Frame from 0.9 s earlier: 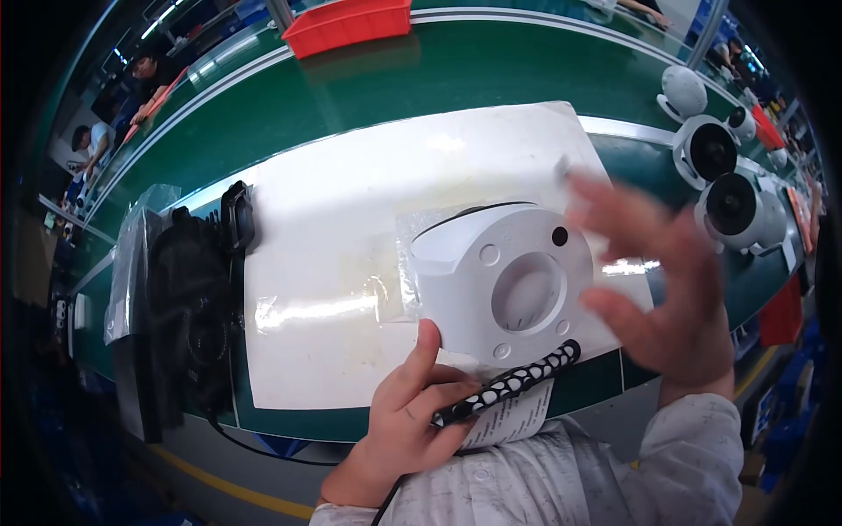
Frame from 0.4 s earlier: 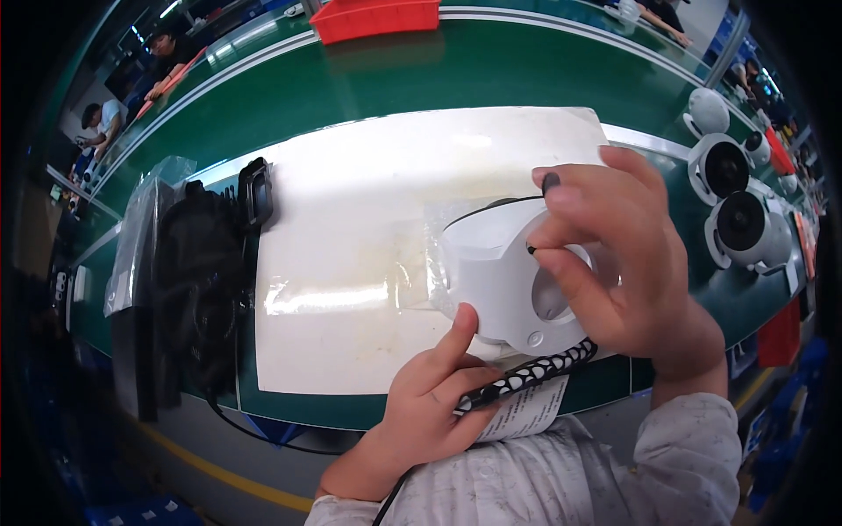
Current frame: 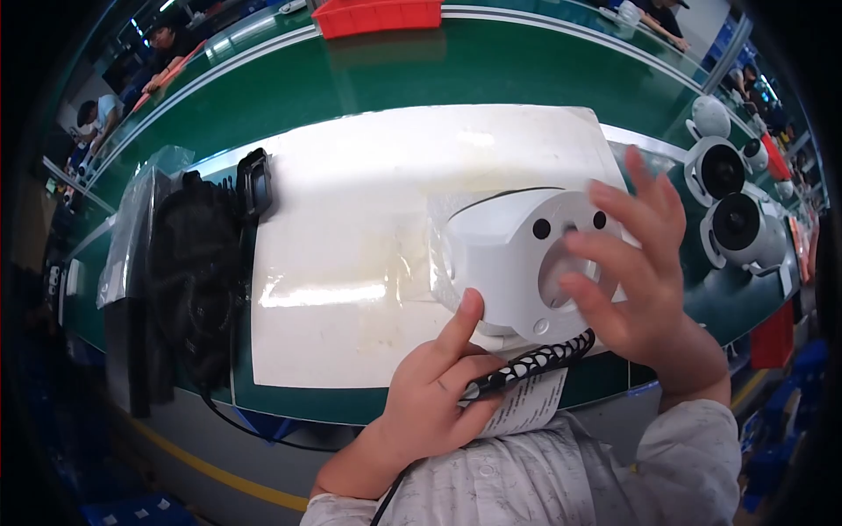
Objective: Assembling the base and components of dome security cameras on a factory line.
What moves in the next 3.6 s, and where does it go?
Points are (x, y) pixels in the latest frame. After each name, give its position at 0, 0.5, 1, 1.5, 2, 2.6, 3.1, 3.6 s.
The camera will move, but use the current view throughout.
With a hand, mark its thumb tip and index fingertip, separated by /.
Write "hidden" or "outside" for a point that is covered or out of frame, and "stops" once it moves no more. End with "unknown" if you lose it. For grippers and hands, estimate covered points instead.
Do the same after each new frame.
white dome unit with round base: (529, 263) (524, 261) (526, 259) (542, 259) (540, 261) (543, 260) (544, 91) (547, 51)
black strip of adhesive pads: (530, 366) (516, 366) (522, 358) (508, 374) (524, 360) (529, 357) (501, 381) (501, 386)
small black rubber pad: (541, 229) (541, 229) (541, 229) (541, 229) (541, 229) (541, 229) (516, 92) hidden
small black rubber pad: (570, 233) (539, 328) (538, 320) (525, 323) (525, 323) (525, 323) (504, 119) hidden
small black rubber pad: hidden hidden hidden hidden (583, 310) (581, 306) (553, 148) hidden
left hand: (489, 383)/(492, 362) (487, 379)/(489, 358) (490, 375)/(490, 356) (495, 378)/(496, 364) (490, 378)/(479, 362) (494, 375)/(481, 360) (463, 401)/(455, 371) (457, 407)/(454, 376)
right hand: (583, 271)/(577, 252) (553, 334)/(561, 325) (559, 372)/(546, 317) (546, 372)/(546, 375) (594, 314)/(601, 302) (617, 315)/(621, 269) (574, 124)/(563, 107) (521, 129)/(527, 108)

